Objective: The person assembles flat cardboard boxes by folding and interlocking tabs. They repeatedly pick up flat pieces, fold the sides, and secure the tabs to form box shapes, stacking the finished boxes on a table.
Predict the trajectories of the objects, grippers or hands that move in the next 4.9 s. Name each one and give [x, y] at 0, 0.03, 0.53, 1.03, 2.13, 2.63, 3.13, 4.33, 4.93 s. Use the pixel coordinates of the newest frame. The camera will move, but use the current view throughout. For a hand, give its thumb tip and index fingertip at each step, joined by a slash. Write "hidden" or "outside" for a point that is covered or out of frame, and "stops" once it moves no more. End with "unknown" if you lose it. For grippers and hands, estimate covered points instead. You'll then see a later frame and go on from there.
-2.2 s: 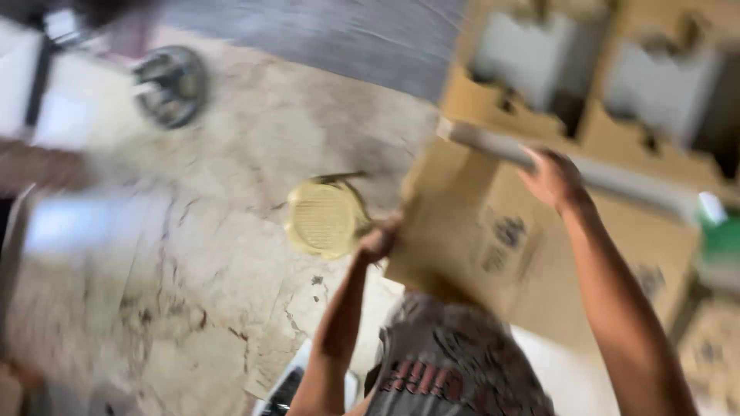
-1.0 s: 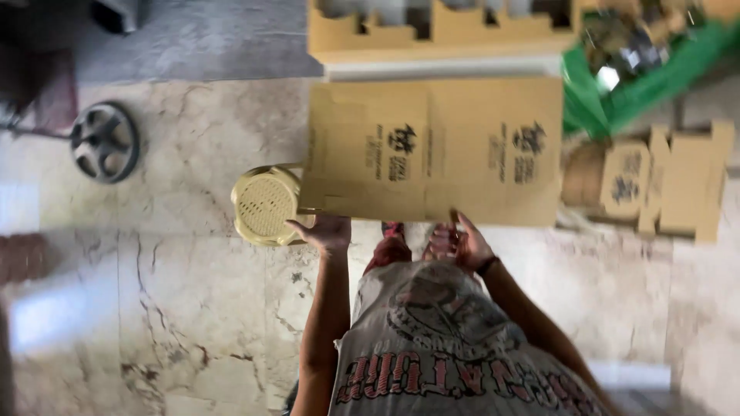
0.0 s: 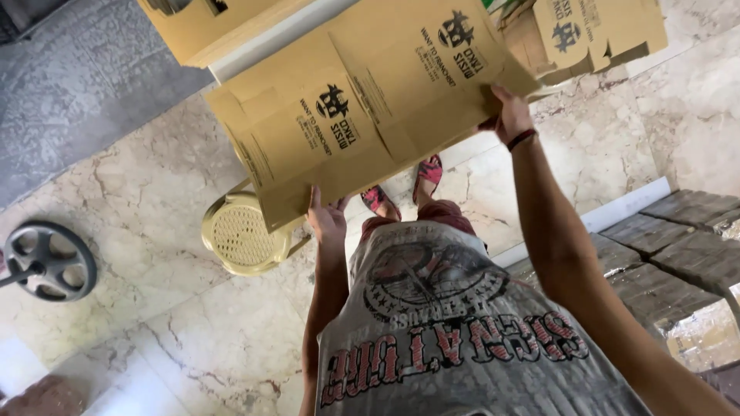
bunch of printed die-cut cardboard sheets: [370, 104] [371, 98] [381, 94] [381, 126] [379, 124] [387, 127] [382, 124] [398, 138] [409, 131]
left hand: [315, 185]/[311, 188] [313, 185]/[309, 188] [264, 187]/[244, 174] [387, 231]/[387, 218] [474, 120]/[452, 66] [472, 124]/[469, 69] [453, 115]/[466, 68] [410, 175]/[453, 126] [409, 149]/[457, 133]
right hand: [487, 79]/[492, 81] [487, 76]/[496, 77] [526, 65]/[519, 34] [538, 126]/[516, 131] [497, 123]/[519, 131] [464, 22]/[466, 38] [498, 14]/[505, 12] [418, 195]/[414, 209] [430, 181]/[419, 199]

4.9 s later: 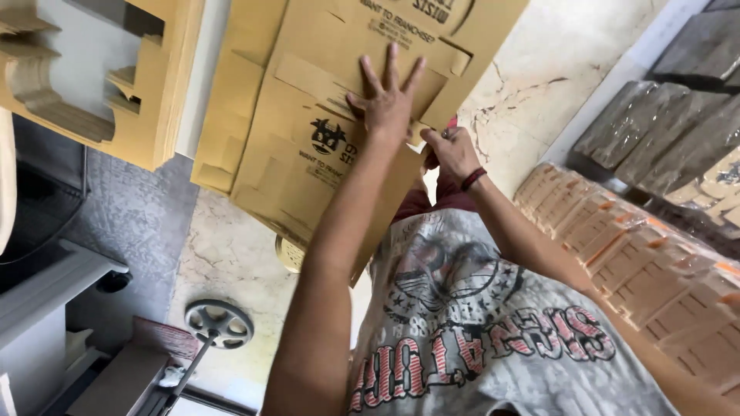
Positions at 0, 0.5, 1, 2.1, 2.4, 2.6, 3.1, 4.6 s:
bunch of printed die-cut cardboard sheets: [370, 104] [375, 100] [376, 97] [375, 94] [357, 103] [359, 98] [353, 147] [349, 167]
left hand: [382, 120]/[422, 68] [389, 101]/[425, 49] [448, 79]/[412, 6] [401, 73]/[421, 5] [386, 71]/[398, 30] [308, 122]/[282, 100] [263, 180]/[251, 164] [324, 247]/[327, 244]
right hand: [423, 140]/[423, 164] [442, 96]/[437, 103] [448, 78]/[461, 108] [480, 47]/[473, 45] [486, 67]/[478, 78] [445, 148]/[438, 150] [361, 254]/[369, 247] [364, 257]/[366, 250]

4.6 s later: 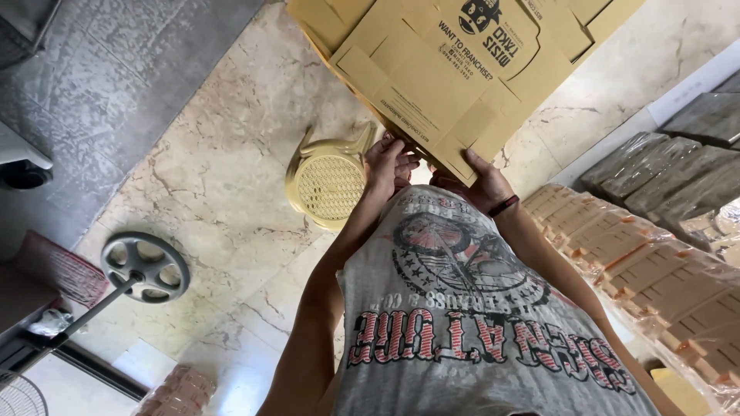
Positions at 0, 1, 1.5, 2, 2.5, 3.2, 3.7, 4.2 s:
bunch of printed die-cut cardboard sheets: [491, 35] [483, 36] [476, 66] [470, 77] [478, 63] [483, 59] [482, 60] [481, 43]
left hand: [403, 139]/[401, 140] [401, 126]/[390, 124] [451, 140]/[465, 89] [447, 129]/[477, 80] [425, 146]/[437, 147] [435, 123]/[445, 126] [439, 128]/[449, 131] [459, 115]/[471, 82]
right hand: [464, 150]/[456, 151] [456, 156]/[449, 158] [471, 169]/[472, 180] [497, 155]/[494, 178] [503, 150]/[502, 170] [500, 152]/[511, 172] [500, 154]/[510, 174] [506, 142]/[495, 156]

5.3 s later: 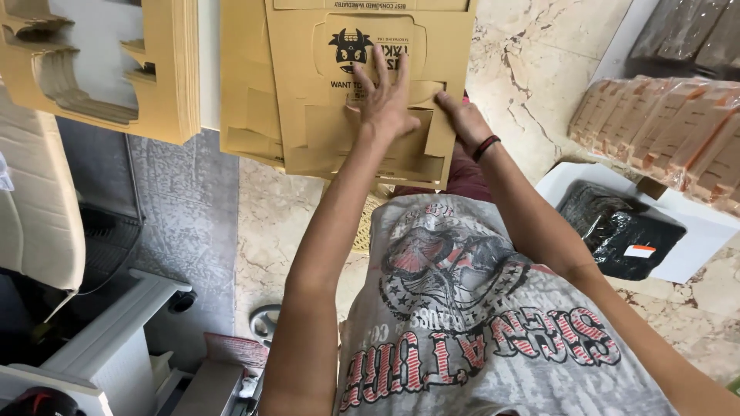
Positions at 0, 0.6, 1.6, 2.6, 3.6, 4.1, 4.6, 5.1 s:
bunch of printed die-cut cardboard sheets: [370, 46] [365, 36] [368, 20] outside outside outside [357, 16] [359, 17]
left hand: [412, 116]/[401, 50] [422, 93]/[395, 31] [383, 99]/[410, 38] outside outside [395, 56]/[388, 36] [486, 103]/[480, 84] [392, 170]/[391, 162]
right hand: [436, 93]/[431, 97] [425, 102]/[418, 102] [437, 50]/[434, 63] [462, 62]/[455, 60] [593, 11]/[582, 0] outside outside outside

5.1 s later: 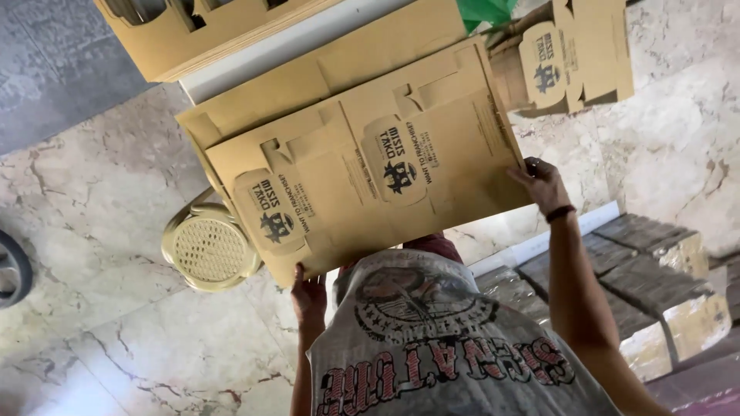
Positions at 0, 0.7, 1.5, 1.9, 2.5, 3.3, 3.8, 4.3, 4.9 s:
bunch of printed die-cut cardboard sheets: [368, 159] [357, 153] [374, 145] [373, 148] [382, 163] [383, 152] [394, 141] [392, 143] [403, 149]
left hand: [296, 261]/[300, 255] [444, 204]/[436, 191] [472, 141]/[455, 105] [427, 183]/[448, 132] [431, 175]/[460, 136] [416, 145]/[460, 148] [409, 142]/[457, 146] [412, 144]/[457, 145] [413, 149]/[461, 151]
right hand: [507, 170]/[515, 170] [507, 161]/[509, 167] [523, 154]/[518, 163] [455, 189]/[450, 207] [450, 190]/[456, 210] [449, 175]/[447, 183] [454, 167]/[462, 177] [448, 174]/[449, 186] [457, 178]/[465, 193]

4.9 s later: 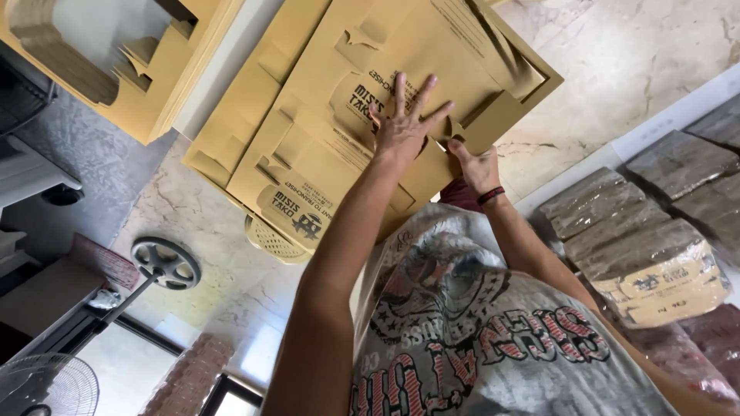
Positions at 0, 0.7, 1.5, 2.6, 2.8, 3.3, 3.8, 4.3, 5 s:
bunch of printed die-cut cardboard sheets: [376, 127] [379, 138] [365, 117] [345, 155] [350, 149] [344, 140] [337, 140] [340, 136] [355, 98]
bunch of cut-out cardboard box blanks: hidden hidden hidden hidden hidden [417, 58] [439, 19] outside outside
left hand: [386, 124]/[449, 101] [407, 119]/[433, 65] [450, 102]/[475, 57] outside outside outside outside outside outside
right hand: [449, 139]/[462, 152] [448, 143]/[456, 142] [539, 68]/[540, 75] [513, 76]/[504, 73] [506, 38]/[520, 34] [469, 51]/[492, 54] [478, 36]/[524, 36] outside outside

